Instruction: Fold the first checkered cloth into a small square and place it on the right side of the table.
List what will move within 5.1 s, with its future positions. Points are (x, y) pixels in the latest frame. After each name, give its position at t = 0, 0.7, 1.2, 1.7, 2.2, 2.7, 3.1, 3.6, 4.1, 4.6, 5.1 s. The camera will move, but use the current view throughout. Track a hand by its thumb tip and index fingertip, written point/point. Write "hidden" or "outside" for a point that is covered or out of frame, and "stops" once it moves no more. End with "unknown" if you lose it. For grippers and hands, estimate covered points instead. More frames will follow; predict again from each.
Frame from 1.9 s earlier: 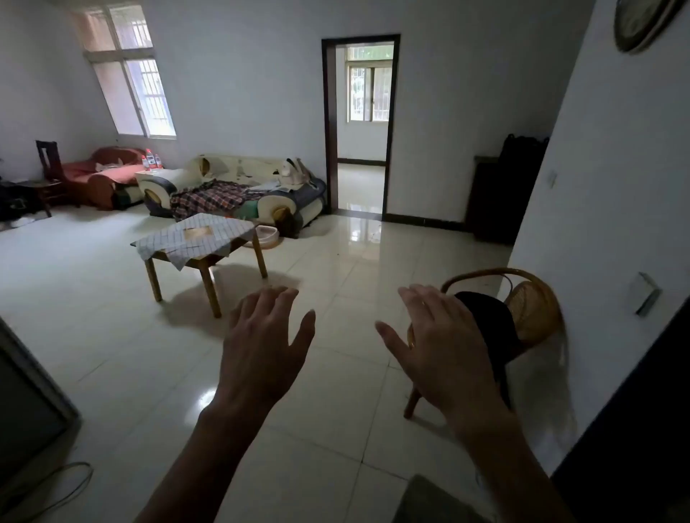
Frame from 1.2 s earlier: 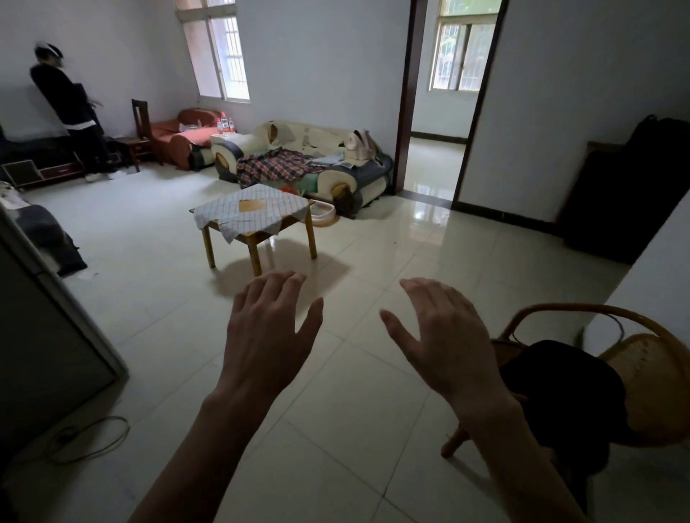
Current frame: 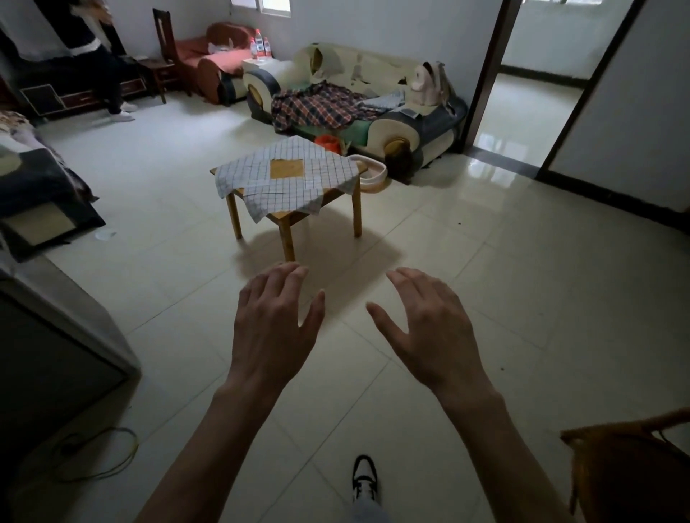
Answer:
left hand: (320, 296)/(301, 274) (309, 204)/(292, 194) (270, 163)/(258, 159) (254, 141)/(245, 137) (258, 130)/(250, 128) (262, 125)/(255, 122) (255, 133)/(251, 132) (259, 155)/(258, 153) (268, 184)/(267, 182) (266, 197)/(267, 195) (262, 198)/(265, 192)
right hand: (371, 305)/(393, 278) (342, 201)/(353, 186) (294, 165)/(305, 155) (275, 141)/(287, 134) (277, 128)/(287, 124) (278, 122)/(287, 121) (276, 130)/(282, 128) (276, 156)/(280, 152) (288, 189)/(287, 184) (290, 196)/(290, 193) (288, 194)/(288, 192)

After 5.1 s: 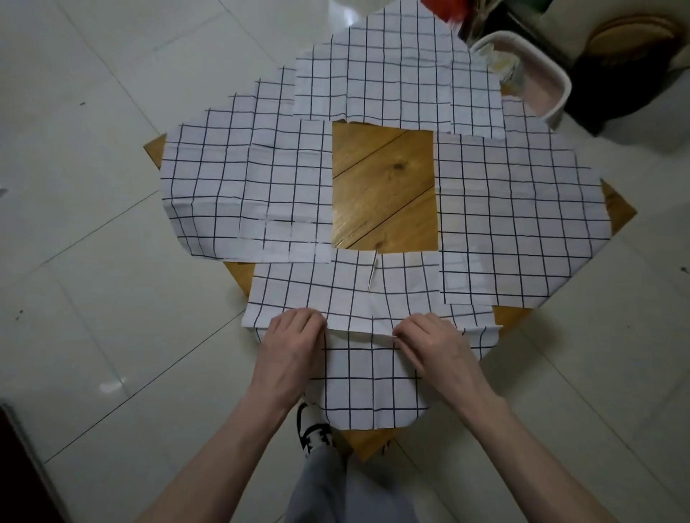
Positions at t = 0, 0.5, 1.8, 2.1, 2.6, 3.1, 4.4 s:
white checkered cloth: (372, 332) (366, 346) (367, 282) stops
left hand: (311, 342)/(321, 326) (282, 358)/(295, 340) (278, 332)/(291, 310) (318, 344)/(320, 310) (355, 356)/(344, 312) (316, 347)/(306, 305) (319, 342)/(311, 299)
right hand: (398, 341)/(400, 336) (410, 343)/(416, 343) (426, 330)/(423, 322) (403, 334)/(406, 313) (350, 357)/(362, 311) (413, 352)/(430, 311) (476, 336)/(499, 313)

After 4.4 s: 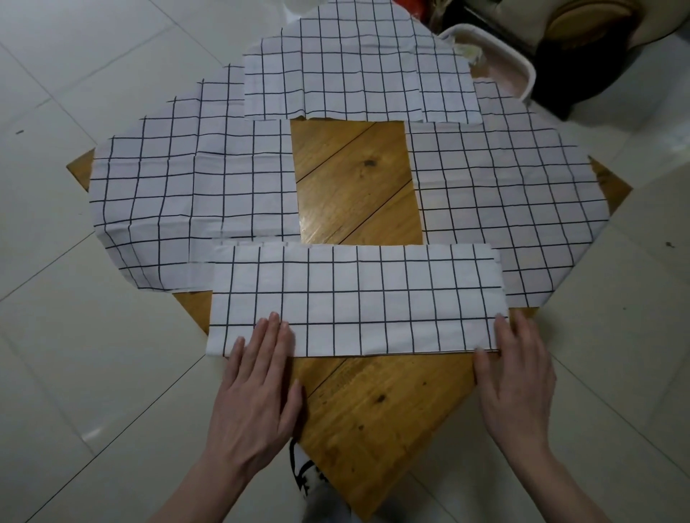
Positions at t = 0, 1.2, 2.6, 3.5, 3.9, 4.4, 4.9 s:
white checkered cloth: (358, 299) (417, 297) (326, 298) (350, 279) stops
left hand: (297, 378)/(282, 325) (419, 396)/(408, 343) (267, 359)/(262, 332) (333, 388)/(324, 345) (337, 396)/(325, 344) (338, 404)/(322, 352) (333, 409)/(314, 355)
right hand: (481, 348)/(503, 317) (534, 294)/(563, 309) (290, 325)/(282, 317) (373, 347)/(386, 318) (350, 375)/(363, 329) (330, 402)/(337, 344) (388, 385)/(399, 330)

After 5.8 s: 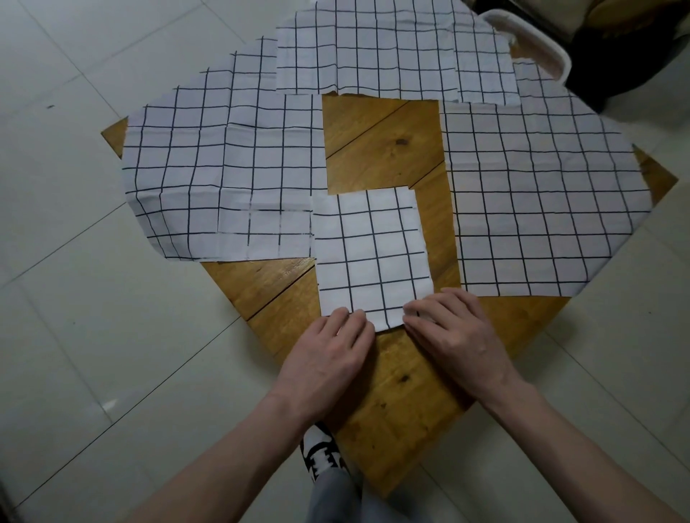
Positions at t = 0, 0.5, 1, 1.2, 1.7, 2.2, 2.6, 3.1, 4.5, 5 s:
white checkered cloth: (371, 259) (378, 271) (387, 310) (393, 319) (391, 304) (392, 298) (391, 292) stops
left hand: (340, 360)/(359, 325) (352, 340)/(358, 325) (329, 357)/(336, 317) (328, 353)/(341, 331) (326, 344)/(329, 336) (336, 329)/(333, 328) (342, 318)/(338, 311) (339, 327)/(333, 324) (350, 370)/(339, 322) (373, 304)/(360, 261)
right hand: (414, 322)/(409, 312) (418, 344)/(411, 303) (451, 359)/(424, 346) (444, 375)/(433, 353) (444, 340)/(440, 338) (443, 318)/(439, 320) (445, 296)/(445, 300) (442, 288)/(449, 289) (423, 359)/(433, 314) (387, 302)/(384, 262)

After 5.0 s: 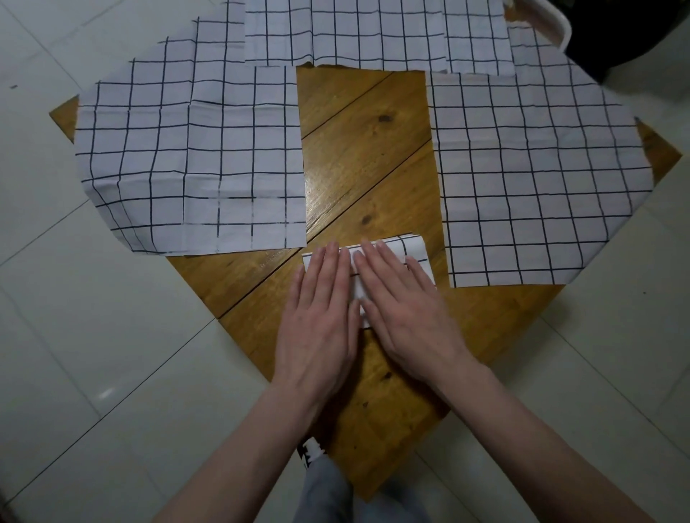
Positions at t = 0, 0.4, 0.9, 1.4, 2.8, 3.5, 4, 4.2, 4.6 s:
white checkered cloth: (367, 283) (367, 283) (365, 290) (369, 296) (355, 281) (372, 344) (370, 366) (371, 365) (367, 373)
left hand: (353, 298)/(339, 252) (347, 291)/(327, 247) (354, 297)/(319, 259) (350, 291)/(334, 270) (340, 234)/(343, 245) (346, 316)/(356, 302) (343, 333)/(358, 315) (345, 333)/(359, 314) (299, 318)/(313, 293)
right hand: (368, 296)/(364, 252) (366, 290)/(373, 243) (380, 283)/(395, 235) (388, 310)/(411, 265) (383, 297)/(380, 295) (408, 379)/(414, 375) (400, 406)/(408, 400) (400, 405)/(407, 401) (373, 406)/(401, 384)

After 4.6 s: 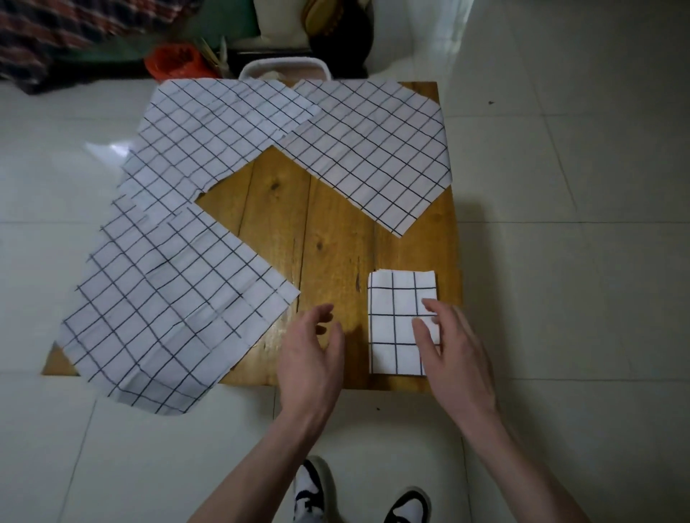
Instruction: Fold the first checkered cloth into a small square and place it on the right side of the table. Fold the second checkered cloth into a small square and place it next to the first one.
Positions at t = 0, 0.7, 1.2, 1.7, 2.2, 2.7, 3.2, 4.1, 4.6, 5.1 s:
white checkered cloth: (172, 302) (172, 302) (172, 302) (161, 304) (135, 311) (73, 300) (19, 205) (165, 99) (204, 114) (249, 212)
left hand: (337, 317)/(330, 301) (144, 309)/(141, 287) (108, 299)/(102, 284) (122, 328)/(113, 305) (100, 333)/(95, 333) outside outside outside/(52, 36) (48, 168)/(103, 130) (145, 276)/(175, 241)
right hand: (419, 321)/(422, 301) (183, 315)/(202, 271) (143, 274)/(157, 240) (189, 280)/(172, 263) (159, 289)/(159, 284) (128, 268)/(125, 263) (122, 152)/(118, 142) (302, 66)/(298, 56) (317, 163)/(307, 136) (326, 266)/(324, 249)

